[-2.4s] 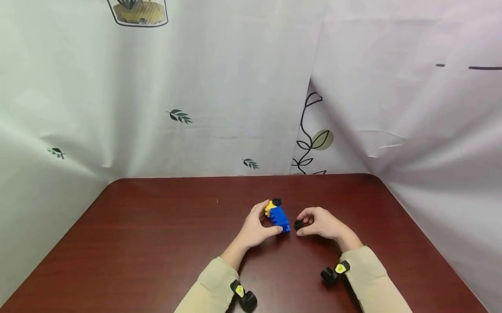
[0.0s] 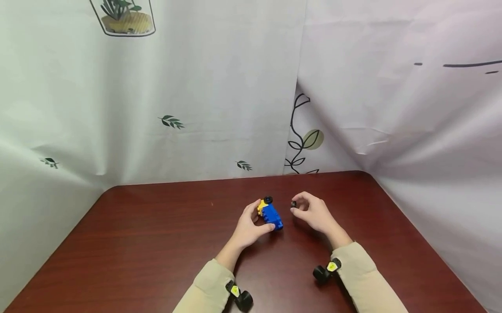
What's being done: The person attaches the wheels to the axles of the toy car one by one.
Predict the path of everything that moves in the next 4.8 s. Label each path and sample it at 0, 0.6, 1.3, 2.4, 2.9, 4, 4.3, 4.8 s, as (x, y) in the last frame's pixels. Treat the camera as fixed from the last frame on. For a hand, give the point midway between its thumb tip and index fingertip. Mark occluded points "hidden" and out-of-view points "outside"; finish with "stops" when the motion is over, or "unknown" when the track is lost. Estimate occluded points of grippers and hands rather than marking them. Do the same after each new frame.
blue and yellow toy car: (271, 214) (269, 210) (271, 210) (267, 204) stops
small black toy wheel: (294, 204) (291, 202) (281, 205) (279, 203) (277, 204) (278, 208) stops
left hand: (263, 213) (263, 209) (263, 209) (261, 203) (261, 203) (264, 204) stops
right hand: (290, 208) (291, 206) (278, 206) (273, 205) (272, 205) stops

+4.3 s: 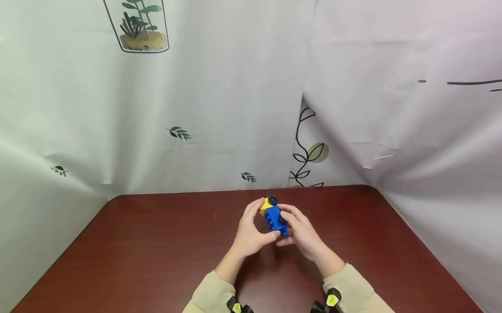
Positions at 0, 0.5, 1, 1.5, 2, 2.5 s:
blue and yellow toy car: (274, 217) (273, 216) (268, 210) (263, 209) (268, 210) (270, 219)
small black toy wheel: (282, 219) (283, 220) (277, 210) (270, 204) (278, 203) hidden
left hand: (268, 215) (270, 216) (261, 210) (254, 207) (255, 209) (255, 216)
right hand: (275, 209) (277, 212) (278, 209) (269, 221) (280, 215) (282, 223)

